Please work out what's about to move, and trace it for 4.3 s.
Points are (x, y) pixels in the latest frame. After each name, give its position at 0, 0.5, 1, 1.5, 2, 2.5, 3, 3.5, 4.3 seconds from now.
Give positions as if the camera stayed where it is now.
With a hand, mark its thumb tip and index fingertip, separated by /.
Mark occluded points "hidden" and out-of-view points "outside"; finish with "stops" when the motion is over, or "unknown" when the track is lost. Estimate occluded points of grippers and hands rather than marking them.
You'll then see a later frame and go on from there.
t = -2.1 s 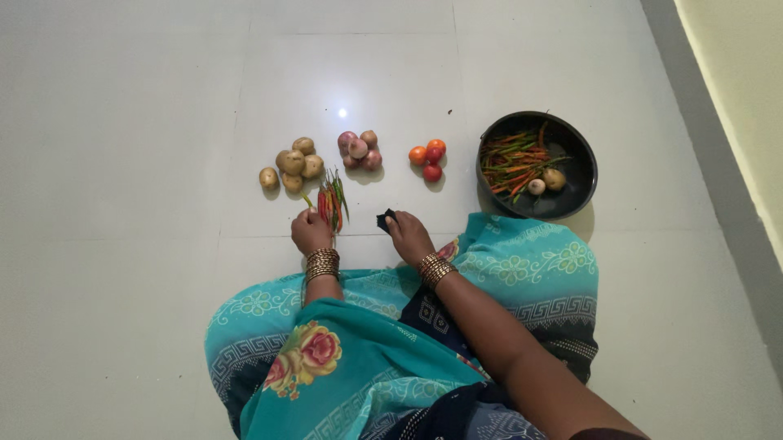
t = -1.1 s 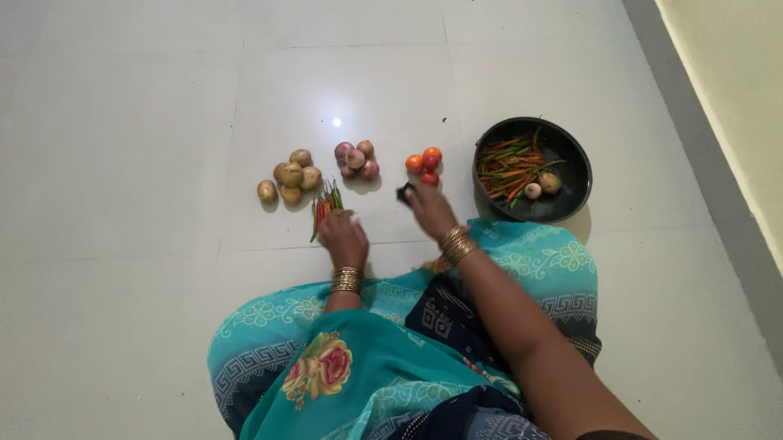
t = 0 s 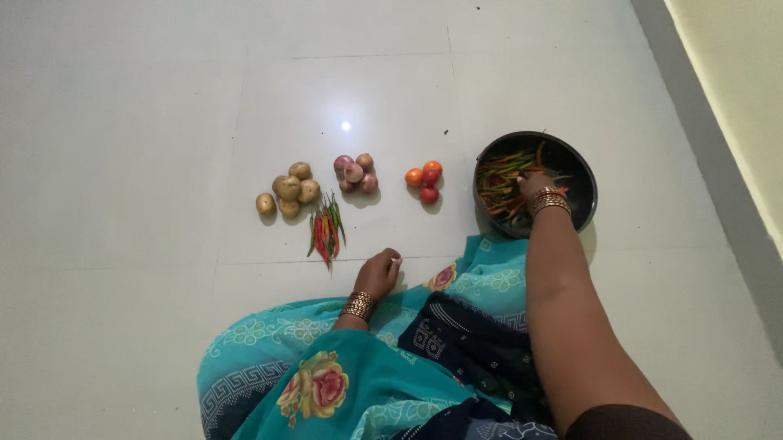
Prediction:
small black cloth: hidden hidden (418, 227) (415, 229) (407, 221) (391, 233) stops
red chili pepper: hidden hidden hidden (388, 223) (394, 235) (396, 234) stops
left hand: (400, 261)/(397, 258) (401, 262)/(397, 258) (398, 250)/(390, 223) (391, 251)/(391, 238) (396, 251)/(397, 252) stops
right hand: (517, 177)/(523, 177) (521, 162)/(528, 172) (417, 210)/(408, 225) (419, 214)/(407, 223) (421, 209)/(402, 213) (393, 231)/(389, 240) (393, 234)/(392, 238) (403, 224)/(398, 233) (400, 224)/(392, 233)

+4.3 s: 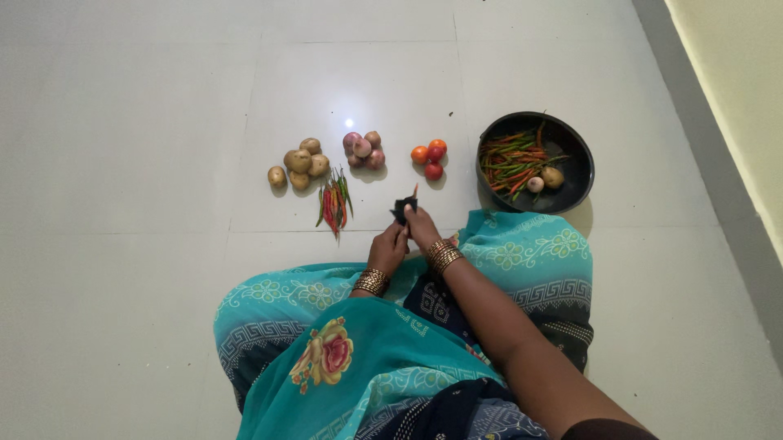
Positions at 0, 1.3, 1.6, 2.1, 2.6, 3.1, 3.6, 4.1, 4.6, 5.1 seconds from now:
small black cloth: (404, 209) (411, 203) (411, 203) (417, 200) (416, 199) (405, 207) (400, 210) (406, 207) (414, 201) (416, 198)
right hand: (408, 205)/(401, 213) (417, 198)/(407, 209) (416, 199)/(406, 208) (424, 196)/(414, 204) (421, 195)/(412, 203) (412, 201)/(404, 212) (407, 204)/(399, 212) (413, 201)/(405, 209) (422, 196)/(412, 206) (423, 194)/(412, 202)

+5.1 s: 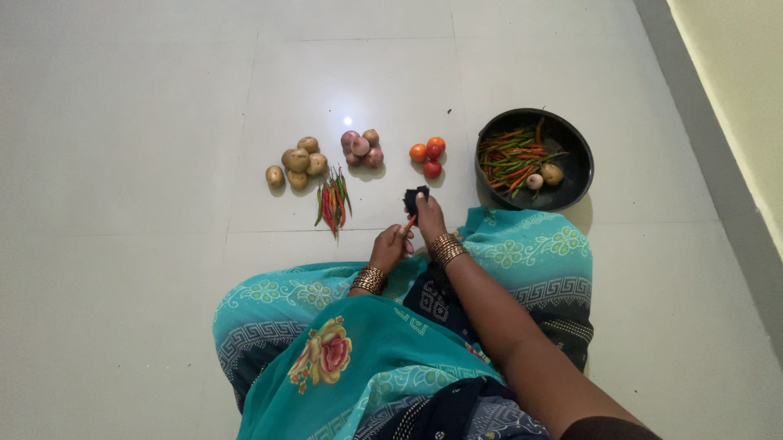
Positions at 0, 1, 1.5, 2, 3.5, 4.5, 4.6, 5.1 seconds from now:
small black cloth: (414, 198) (398, 209) (413, 199) (410, 201) (405, 206) (413, 199) stops
right hand: (420, 193)/(410, 202) (406, 204)/(399, 217) (421, 193)/(410, 202) (418, 195)/(408, 205) (411, 200)/(406, 211) (421, 193)/(413, 204) stops

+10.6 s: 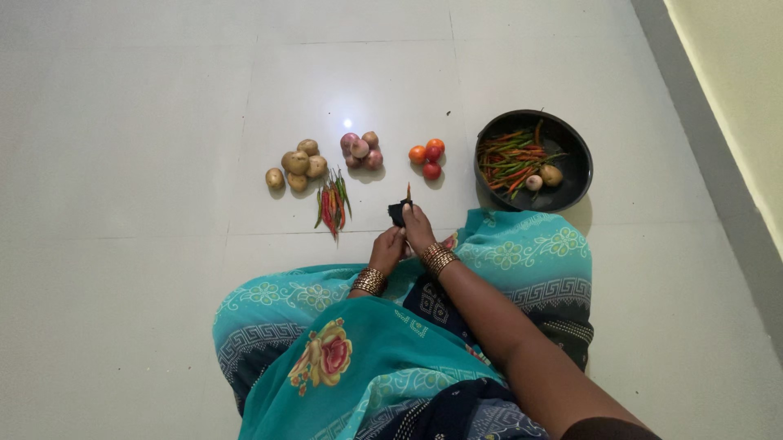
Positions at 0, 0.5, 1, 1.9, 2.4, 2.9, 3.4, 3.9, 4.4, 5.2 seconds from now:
small black cloth: (398, 211) (406, 207) (412, 202) (399, 209) (402, 208) (413, 202) (408, 204) (399, 210) (408, 205) (403, 204)
right hand: (407, 205)/(399, 213) (415, 200)/(409, 209) (422, 194)/(416, 205) (410, 202)/(403, 209) (413, 200)/(407, 208) (426, 194)/(418, 204) (421, 195)/(414, 204) (411, 200)/(407, 204) (423, 192)/(411, 203) (403, 210)/(401, 210)

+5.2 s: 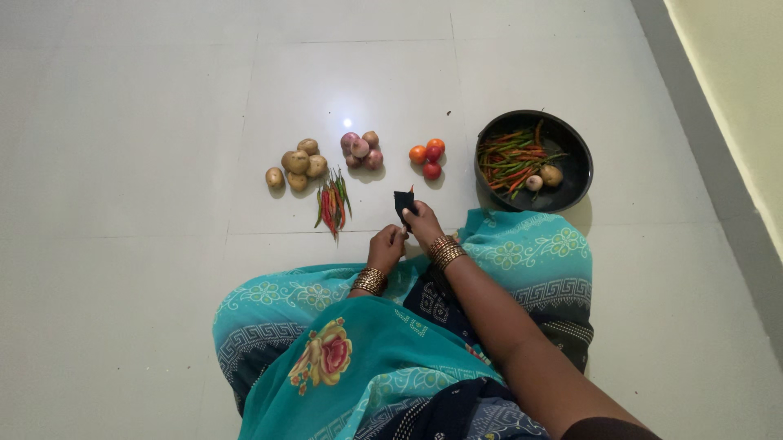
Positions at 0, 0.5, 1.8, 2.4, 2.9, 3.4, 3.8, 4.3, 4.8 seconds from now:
right hand: (403, 210)/(402, 209) (403, 209)/(405, 211) (422, 195)/(412, 201) (418, 200)/(406, 206) (415, 200)/(406, 205) (407, 204)/(399, 213) (416, 199)/(406, 206) stops

